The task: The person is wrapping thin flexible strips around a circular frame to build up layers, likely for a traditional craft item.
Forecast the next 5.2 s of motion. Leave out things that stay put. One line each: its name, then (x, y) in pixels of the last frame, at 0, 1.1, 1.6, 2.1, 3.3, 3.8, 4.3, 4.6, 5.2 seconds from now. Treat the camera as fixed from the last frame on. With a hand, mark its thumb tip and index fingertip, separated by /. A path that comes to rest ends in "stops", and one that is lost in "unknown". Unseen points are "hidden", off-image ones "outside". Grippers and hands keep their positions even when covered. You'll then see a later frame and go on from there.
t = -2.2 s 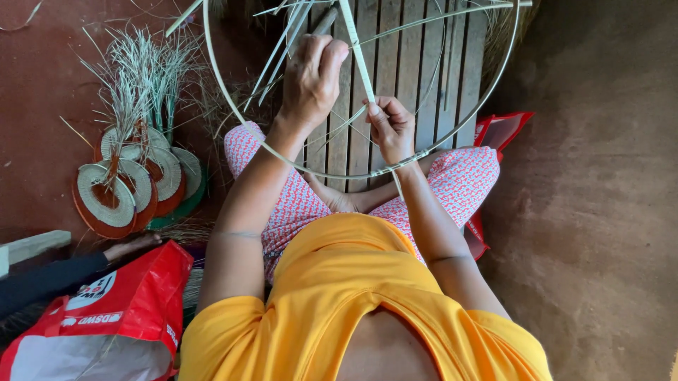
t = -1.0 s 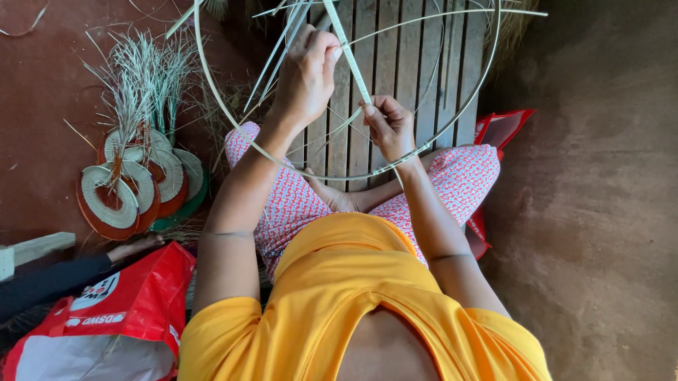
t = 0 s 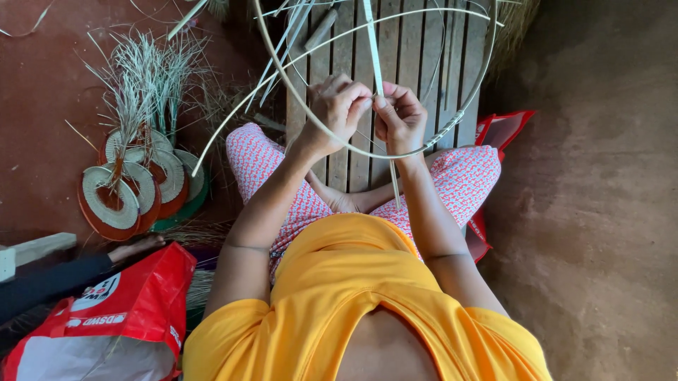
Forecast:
bamboo hoop frame with central stick: (374, 48) (362, 48) (378, 48) (369, 43) (380, 44) (438, 34) (429, 30) (429, 32) (437, 32)
thin flexible binding strip: (374, 99) (373, 98) (379, 98) (378, 95) (382, 96) (340, 86) (357, 80) (357, 77) (367, 68)
left hand: (370, 98)/(367, 100) (375, 92)/(369, 100) (374, 94)/(382, 91) (376, 82)/(368, 94) (380, 92)/(379, 97) (262, 110)/(260, 110) (275, 40)/(263, 15) (288, 50)/(281, 56) (333, 88)/(331, 96)
right hand: (380, 98)/(382, 87) (373, 105)/(379, 106) (381, 101)/(385, 97) (382, 104)/(395, 92) (387, 100)/(387, 92) (431, 69)/(430, 60) (421, 75)/(419, 69) (416, 77)/(419, 72) (418, 78)/(422, 67)

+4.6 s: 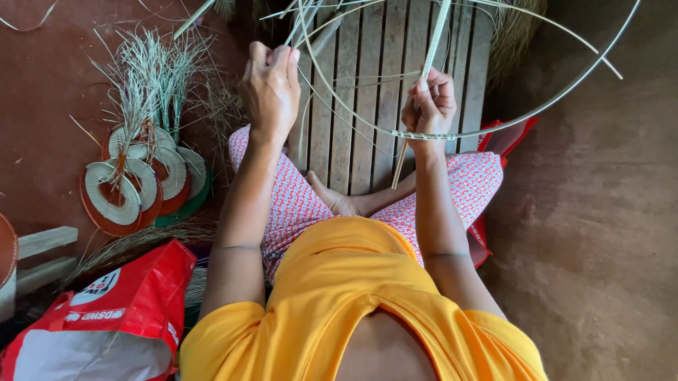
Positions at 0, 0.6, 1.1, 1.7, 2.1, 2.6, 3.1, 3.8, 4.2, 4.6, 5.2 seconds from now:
bamboo hoop frame with central stick: (435, 37) (443, 38) (454, 38) (434, 38) (422, 36) (408, 40) (408, 40) (339, 48) (312, 57) (314, 66) (327, 64)
thin flexible binding strip: (362, 80) (373, 71) (393, 69) (360, 74) (395, 77) hidden hidden hidden hidden hidden hidden
left hand: (294, 52)/(287, 58) (338, 91)/(336, 98) (373, 96)/(376, 75) (399, 103)/(394, 96) (397, 94)/(389, 88) (381, 81)/(362, 77) (382, 85)/(365, 80) (395, 66)/(373, 39) (403, 56)/(368, 10) (456, 133)/(439, 114) (412, 151)/(422, 109)
right hand: (422, 82)/(424, 77) (423, 83)/(428, 71) (439, 77)/(434, 67) (421, 87)/(419, 73) (411, 85)/(407, 75) (401, 92)/(396, 76) (406, 86)/(399, 89) (368, 108)/(373, 118) (367, 113)/(376, 122) (355, 114)/(361, 118) (357, 105)/(360, 112)

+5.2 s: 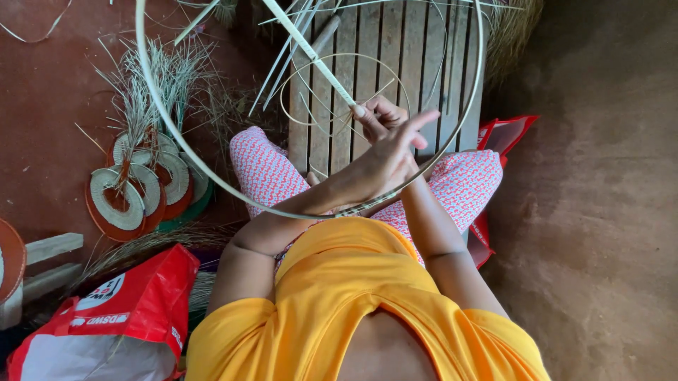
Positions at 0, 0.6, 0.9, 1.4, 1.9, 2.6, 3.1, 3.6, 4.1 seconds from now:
bamboo hoop frame with central stick: (323, 69) (329, 68) (325, 68) (327, 69) (327, 67) (368, 52) (346, 50) (305, 49) (334, 61)
thin flexible binding strip: hidden (338, 186) (338, 185) (338, 185) (354, 180) (370, 103) (368, 181) (362, 106) (415, 144)
left hand: (409, 153)/(416, 111) (351, 123)/(360, 120) (345, 113)/(347, 119) (346, 120)/(353, 123) (353, 113)/(359, 114) (354, 102)/(363, 88) (364, 104)/(370, 99) (358, 73)/(358, 82) (332, 102)/(317, 90)
right hand: (354, 109)/(358, 116) (362, 109)/(362, 115) (363, 115)/(366, 121) (366, 113)/(368, 121) (369, 111)/(368, 121) (389, 87)/(388, 106) (376, 85)/(378, 104) (363, 97)/(366, 111) (370, 109)/(381, 125)

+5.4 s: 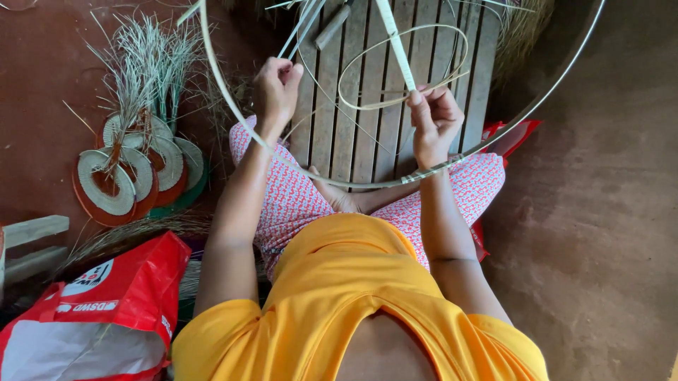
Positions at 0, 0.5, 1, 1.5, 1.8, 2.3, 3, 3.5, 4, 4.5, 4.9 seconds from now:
bamboo hoop frame with central stick: (397, 48) (390, 46) (346, 51) (319, 59) (343, 48) (420, 11) (476, 11) (422, 9) (418, 6) (423, 2) (442, 1)
thin flexible binding strip: (350, 97) (385, 94) (378, 106) (359, 111) (365, 108) (392, 100) (395, 104) (397, 83) (394, 81) (401, 79) (415, 81)
left hand: (301, 67)/(291, 69) (366, 101)/(368, 102) (376, 104)/(379, 102) (356, 114)/(357, 114) (358, 109)/(361, 108) (383, 110)/(386, 104) (347, 133)/(345, 114) (392, 83)/(395, 83) (390, 78)/(392, 77) (400, 80)/(402, 80) (413, 85)/(416, 77)
right hand: (413, 91)/(415, 99) (404, 89)/(406, 94) (382, 105)/(386, 109) (361, 110)/(365, 113) (370, 111)/(371, 111) (401, 100)/(400, 108) (443, 72)/(444, 60) (402, 86)/(402, 75) (399, 90)/(401, 80) (404, 87)/(406, 79) (419, 89)/(424, 79)

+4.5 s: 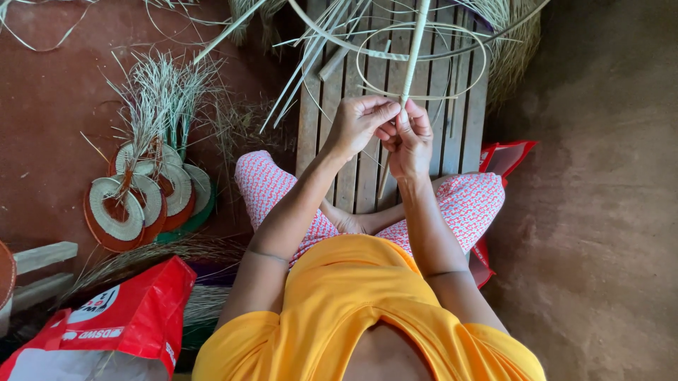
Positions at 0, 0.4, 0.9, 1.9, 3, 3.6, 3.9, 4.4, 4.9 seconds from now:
bamboo hoop frame with central stick: (417, 37) (434, 37) (408, 35) (375, 32) (394, 23) (359, 20) (363, 17) (379, 13) (373, 25)
thin flexible binding strip: (400, 106) (413, 107) (404, 105) (331, 98) (274, 104) (273, 120) (279, 122) (276, 113) (295, 118)
left hand: (399, 106)/(401, 106) (411, 111)/(414, 104) (403, 108)/(401, 107) (378, 90)/(376, 95) (372, 101)/(373, 106) (359, 100)/(360, 106) (361, 97)/(361, 103) (367, 103)/(367, 102) (370, 99)/(369, 99)
right hand: (403, 113)/(404, 106) (417, 114)/(421, 105) (405, 112)/(409, 108) (378, 113)/(364, 117) (372, 114)/(374, 119) (369, 125)/(358, 129) (370, 124)/(360, 137) (372, 116)/(367, 125) (374, 120)/(364, 127)

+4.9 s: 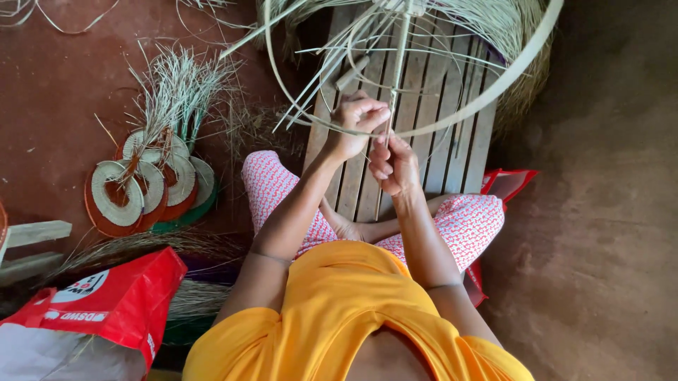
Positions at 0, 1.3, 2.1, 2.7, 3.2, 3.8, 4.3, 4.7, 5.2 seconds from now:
bamboo hoop frame with central stick: (403, 44) (444, 53) (498, 49) (456, 50) (416, 57) (416, 51) (419, 48) (425, 47) (408, 55)
thin flexible binding strip: (318, 122) (396, 124) (370, 127) (361, 135) (392, 133) (378, 139) (379, 135) (385, 132) (377, 141)
left hand: (391, 112)/(390, 112) (380, 137)/(380, 137) (277, 158)/(276, 160) (391, 196)/(396, 191) (385, 148)/(392, 143) (362, 119)/(370, 124) (366, 110)/(376, 115) (373, 109)/(381, 115) (369, 120)/(372, 125)
right hand: (392, 132)/(381, 138) (414, 119)/(415, 118) (451, 106)/(456, 104) (427, 120)/(430, 118) (409, 131)/(411, 121) (414, 130)/(409, 130) (405, 125)/(411, 130) (419, 116)/(413, 126) (407, 123)/(399, 133)

